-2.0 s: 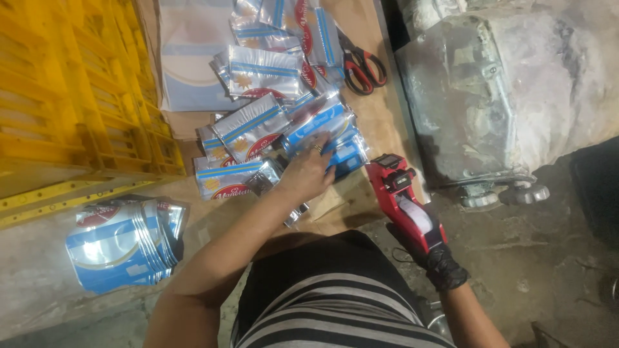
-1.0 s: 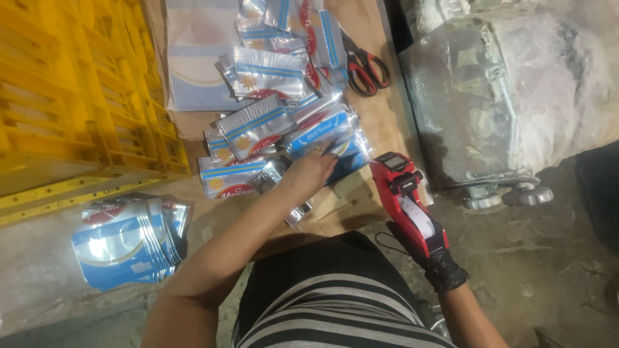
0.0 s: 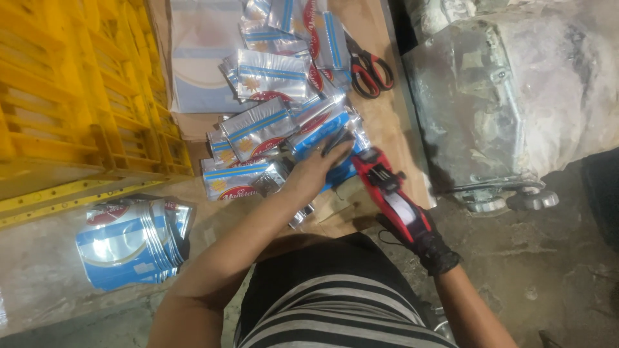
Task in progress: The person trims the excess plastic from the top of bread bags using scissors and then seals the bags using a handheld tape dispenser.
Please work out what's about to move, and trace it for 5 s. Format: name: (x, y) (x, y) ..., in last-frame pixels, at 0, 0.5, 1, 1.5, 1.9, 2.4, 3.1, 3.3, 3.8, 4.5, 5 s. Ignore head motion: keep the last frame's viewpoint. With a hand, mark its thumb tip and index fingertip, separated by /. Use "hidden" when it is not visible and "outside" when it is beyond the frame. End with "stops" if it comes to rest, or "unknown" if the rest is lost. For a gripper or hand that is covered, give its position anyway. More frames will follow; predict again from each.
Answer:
red handheld label gun: (389, 193) (412, 200) (403, 191) (410, 201) (407, 197) (414, 205) (397, 190) (386, 192) (409, 198) (412, 202) (400, 197)
left hand: (319, 167)/(349, 141) (339, 180)/(339, 155) (338, 157)/(345, 148) (339, 181)/(341, 160) (338, 173)/(344, 154) (340, 180)/(345, 158) (334, 159)/(343, 144) (338, 160)/(349, 145) (337, 170)/(350, 147) (342, 176)/(345, 156) (341, 164)/(343, 158)
right hand: (379, 220)/(380, 193) (400, 224)/(404, 199) (387, 218)/(393, 193) (400, 227)/(403, 201) (390, 219)/(391, 186) (402, 234)/(407, 206) (385, 216)/(389, 186) (386, 223)/(388, 191) (390, 228)/(392, 196) (399, 227)/(406, 201) (385, 221)/(392, 196)

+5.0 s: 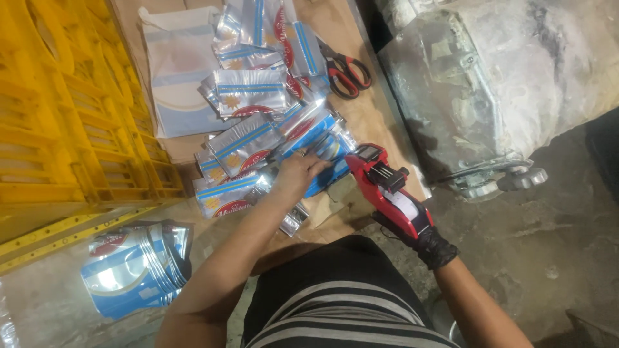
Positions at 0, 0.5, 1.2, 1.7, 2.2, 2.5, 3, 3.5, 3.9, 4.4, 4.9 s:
red handheld label gun: (388, 190) (369, 189) (393, 186) (397, 188) (394, 187) (381, 182) (385, 183) (397, 189) (386, 181) (376, 185) (395, 187)
left hand: (324, 167)/(326, 161) (316, 166)/(330, 141) (318, 171)/(326, 155) (325, 180)/(326, 161) (325, 164)/(326, 160) (318, 161)/(324, 151) (318, 160)/(326, 147) (327, 184)/(327, 157) (322, 168)/(322, 162) (312, 160)/(330, 137) (328, 178)/(327, 156)

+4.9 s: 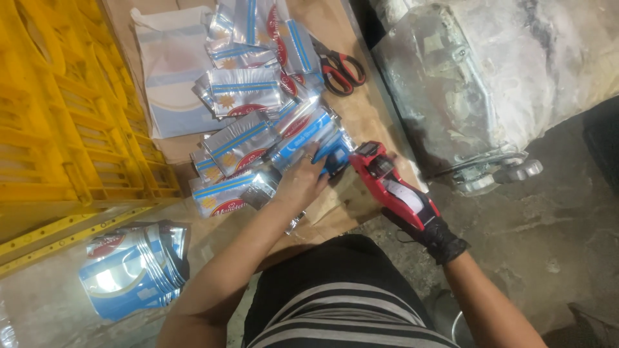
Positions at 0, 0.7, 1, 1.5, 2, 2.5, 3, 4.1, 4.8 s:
red handheld label gun: (392, 186) (380, 175) (387, 177) (391, 182) (392, 177) (387, 182) (369, 180) (391, 192) (382, 179)
left hand: (325, 177)/(324, 155) (324, 164)/(317, 158) (317, 160)/(318, 151) (323, 175)/(328, 150) (322, 173)/(321, 159) (318, 166)/(317, 160) (312, 164)/(327, 137) (321, 181)/(327, 154) (318, 166)/(319, 161)
right hand: (382, 213)/(384, 183) (373, 205)/(377, 178) (377, 206)/(382, 180) (390, 215)/(393, 182) (380, 205)/(385, 183) (376, 209)/(380, 185) (371, 211)/(374, 181) (389, 220)/(387, 193) (372, 207)/(376, 180)

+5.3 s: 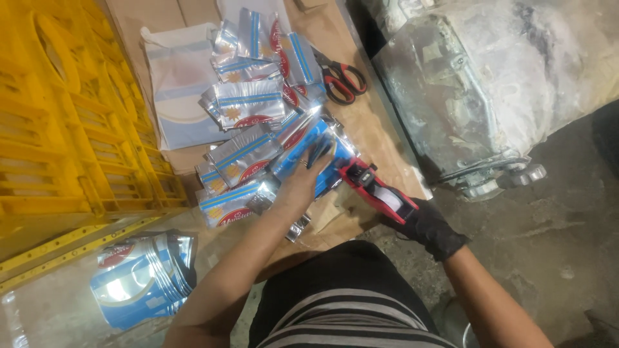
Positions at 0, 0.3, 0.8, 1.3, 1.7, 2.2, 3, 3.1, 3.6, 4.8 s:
red handheld label gun: (375, 190) (397, 188) (376, 185) (404, 185) (384, 165) (370, 155) (373, 167) (373, 167) (373, 167) (374, 160)
left hand: (312, 175)/(330, 151) (329, 186)/(328, 164) (313, 180)/(332, 155) (322, 172)/(328, 159) (314, 173)/(321, 159) (282, 153)/(273, 118) (319, 205)/(340, 184) (320, 203)/(341, 183) (325, 204)/(329, 176) (328, 191)/(318, 152)
right hand: (382, 220)/(383, 195) (387, 217)/(389, 191) (380, 217)/(383, 186) (395, 215)/(401, 186) (383, 194)/(393, 175) (358, 174)/(358, 166) (359, 139)/(352, 122) (356, 144)/(350, 125) (351, 147)/(341, 141) (381, 197)/(390, 172)

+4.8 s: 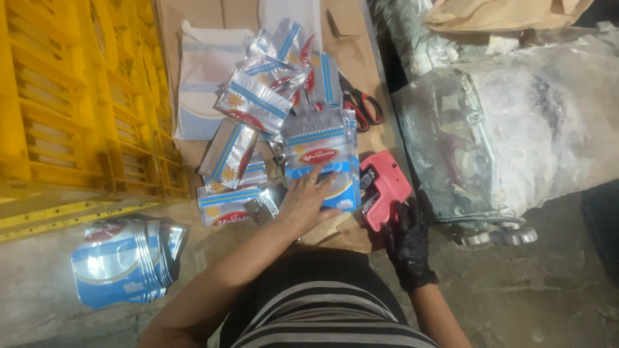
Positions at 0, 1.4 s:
red handheld label gun: (386, 187) (400, 166)
left hand: (338, 211)/(334, 171) (329, 209)/(329, 195)
right hand: (388, 224)/(400, 200) (365, 201)/(361, 187)

